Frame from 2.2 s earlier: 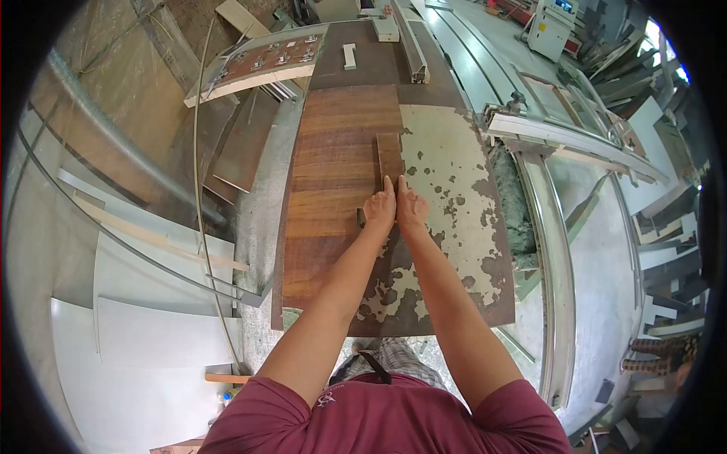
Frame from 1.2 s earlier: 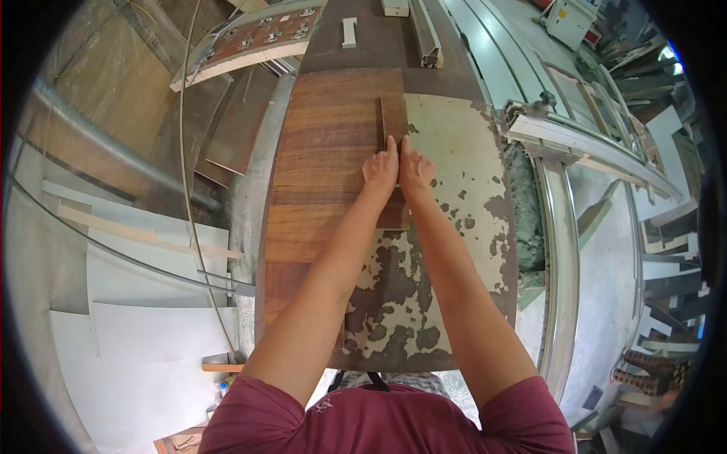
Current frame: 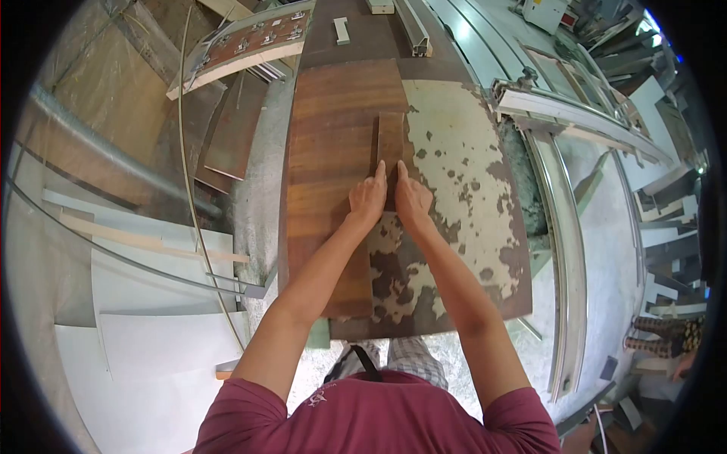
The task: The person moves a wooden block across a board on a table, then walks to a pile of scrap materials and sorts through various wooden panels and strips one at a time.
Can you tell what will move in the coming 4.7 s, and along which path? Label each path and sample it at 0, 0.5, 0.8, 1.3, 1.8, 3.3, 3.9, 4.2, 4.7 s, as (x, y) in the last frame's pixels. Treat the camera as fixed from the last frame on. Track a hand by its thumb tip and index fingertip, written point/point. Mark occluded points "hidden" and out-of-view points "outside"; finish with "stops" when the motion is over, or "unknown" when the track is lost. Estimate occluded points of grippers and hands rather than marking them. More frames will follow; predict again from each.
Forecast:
brown rectangular wooden block: (390, 159) (339, 286) (338, 284) (348, 223) (354, 138) (335, 278) (344, 268) (344, 270) (326, 185)
left hand: (382, 180)/(380, 162) (333, 311)/(328, 289) (336, 307)/(331, 285) (349, 247)/(341, 225) (350, 154)/(343, 138) (336, 300)/(328, 271) (344, 281)/(336, 253) (344, 280)/(336, 252) (332, 213)/(324, 190)
right hand: (404, 185)/(404, 163) (354, 314)/(351, 293) (352, 316)/(351, 297) (358, 251)/(361, 235) (361, 153)/(365, 141) (351, 306)/(355, 292) (350, 302)/(359, 287) (335, 310)/(355, 296) (329, 228)/(341, 210)

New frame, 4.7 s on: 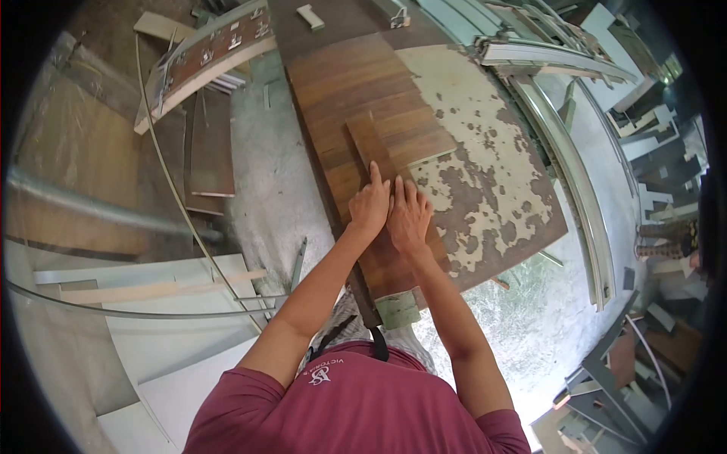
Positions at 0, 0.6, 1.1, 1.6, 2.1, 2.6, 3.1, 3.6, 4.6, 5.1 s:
brown rectangular wooden block: (376, 158) (338, 91) (331, 67) (337, 88) (389, 225) (389, 250) (359, 189) (332, 118) (317, 78) (352, 145)
left hand: (389, 184)/(371, 164) (348, 104)/(335, 92) (334, 78)/(327, 69) (341, 102)/(333, 89) (393, 249)/(381, 226) (394, 275)/(380, 252) (365, 209)/(351, 189) (333, 136)/(325, 117) (318, 88)/(312, 77) (353, 165)/(343, 145)
right hand: (393, 199)/(402, 177) (352, 110)/(359, 95) (338, 68)/(340, 61) (348, 92)/(349, 83) (403, 237)/(404, 219) (402, 270)/(404, 250) (372, 206)/(374, 185) (342, 128)/(345, 112) (328, 81)/(329, 74) (367, 155)/(365, 141)

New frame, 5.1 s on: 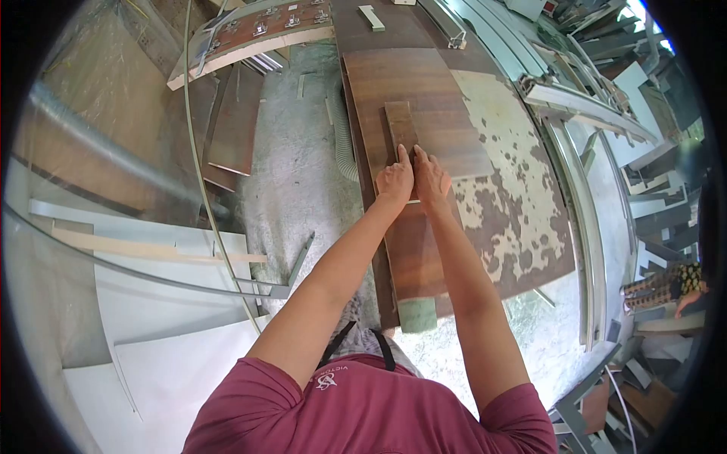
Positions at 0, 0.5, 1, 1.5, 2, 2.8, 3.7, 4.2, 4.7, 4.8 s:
brown rectangular wooden block: (406, 148) (423, 246) (412, 265) (393, 195) (374, 111) (362, 70) (405, 211) (421, 260) (419, 216) (415, 205)
left hand: (403, 167)/(396, 145) (420, 268)/(415, 241) (415, 287)/(406, 264) (395, 217)/(385, 195) (377, 125)/(368, 111) (362, 79)/(357, 66) (408, 238)/(398, 212) (424, 289)/(416, 259) (423, 244)/(414, 216) (421, 234)/(411, 205)
right hand: (418, 160)/(418, 147) (438, 263)/(440, 246) (426, 284)/(431, 266) (407, 213)/(409, 196) (389, 123)/(388, 110) (373, 76)/(380, 77) (421, 235)/(428, 216) (437, 285)/(441, 265) (436, 239)/(439, 219) (434, 229)/(436, 209)

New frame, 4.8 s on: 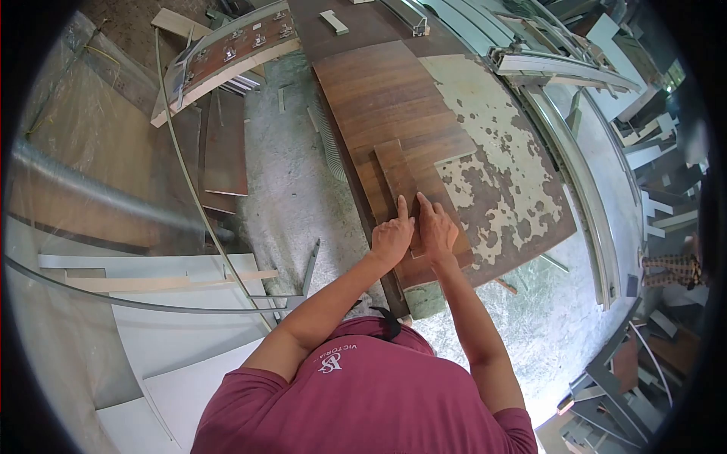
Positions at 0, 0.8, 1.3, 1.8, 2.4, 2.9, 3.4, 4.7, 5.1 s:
brown rectangular wooden block: (402, 195) (360, 101) (347, 73) (347, 70) (355, 112) (436, 216) (448, 236) (415, 171) (399, 138)
left hand: (413, 222)/(399, 196) (368, 114)/(357, 102) (355, 83)/(345, 74) (352, 77)/(338, 72) (362, 129)/(344, 121) (441, 244)/(417, 224) (451, 258)/(428, 239) (426, 191)/(402, 170) (409, 153)/(387, 137)
right hand: (425, 214)/(423, 195) (377, 110)/(375, 97) (362, 80)/(361, 69) (360, 72)/(364, 70) (364, 120)/(373, 111) (446, 237)/(458, 221) (456, 250)/(466, 234) (430, 182)/(433, 167) (413, 146)/(415, 134)

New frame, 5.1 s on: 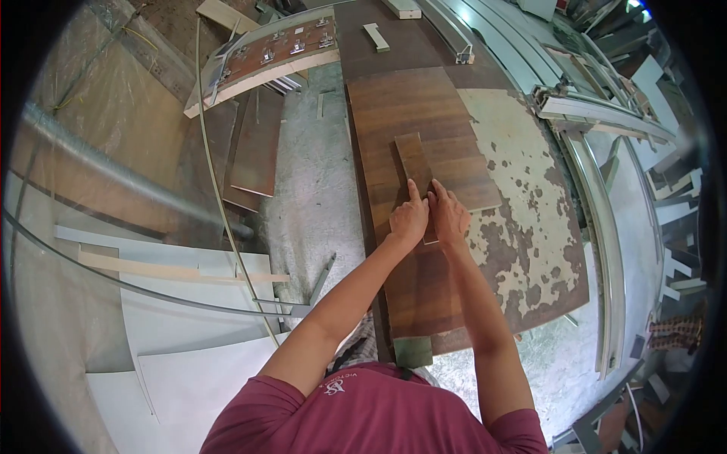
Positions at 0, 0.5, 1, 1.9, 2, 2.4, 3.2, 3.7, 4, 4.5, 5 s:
brown rectangular wooden block: (419, 184) (399, 125) (392, 97) (448, 265) (452, 265) (447, 242) (432, 159) (420, 119) (416, 105) (412, 95) (419, 138)
left hand: (427, 202)/(407, 180) (407, 136)/(389, 122) (398, 103)/(383, 93) (449, 284)/(435, 260) (450, 282)/(439, 258) (449, 254)/(436, 232) (434, 168)/(421, 152) (420, 126)/(408, 114) (415, 111)/(404, 100) (411, 98)/(402, 90) (417, 148)/(407, 134)
right hand: (432, 195)/(438, 181) (411, 130)/(414, 121) (400, 98)/(408, 98) (458, 282)/(466, 270) (461, 285)/(469, 272) (460, 256)/(461, 239) (447, 172)/(446, 158) (433, 129)/(431, 118) (427, 112)/(425, 102) (421, 99)/(424, 95) (431, 153)/(435, 143)

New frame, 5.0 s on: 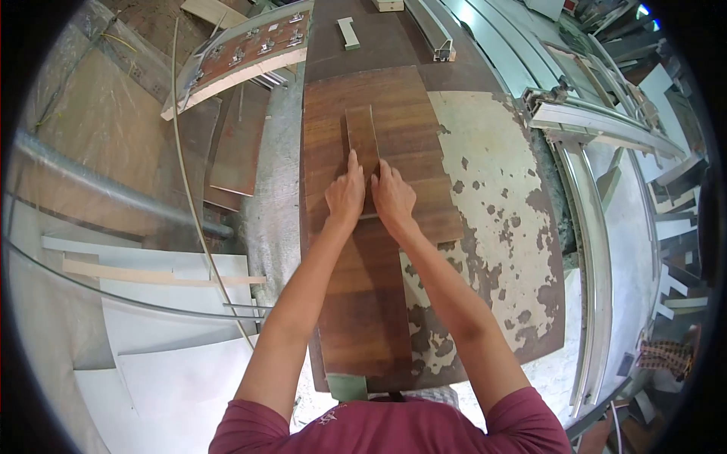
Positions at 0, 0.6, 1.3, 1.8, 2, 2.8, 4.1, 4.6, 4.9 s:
brown rectangular wooden block: (363, 158) (408, 260) (403, 206) (395, 172) (391, 155) (381, 105) (385, 163) (433, 257) (434, 261)
left hand: (361, 170)/(351, 152) (402, 277)/(393, 254) (400, 220)/(389, 200) (394, 184)/(384, 167) (390, 166)/(380, 151) (378, 114)/(370, 101) (385, 179)/(369, 172) (435, 281)/(414, 263) (436, 278)/(418, 254)
right hand: (376, 176)/(383, 163) (419, 288)/(427, 266) (418, 233)/(416, 210) (412, 197)/(408, 176) (408, 177)/(405, 158) (396, 118)/(391, 106) (396, 184)/(409, 170) (446, 284)/(460, 267) (446, 280)/(459, 260)

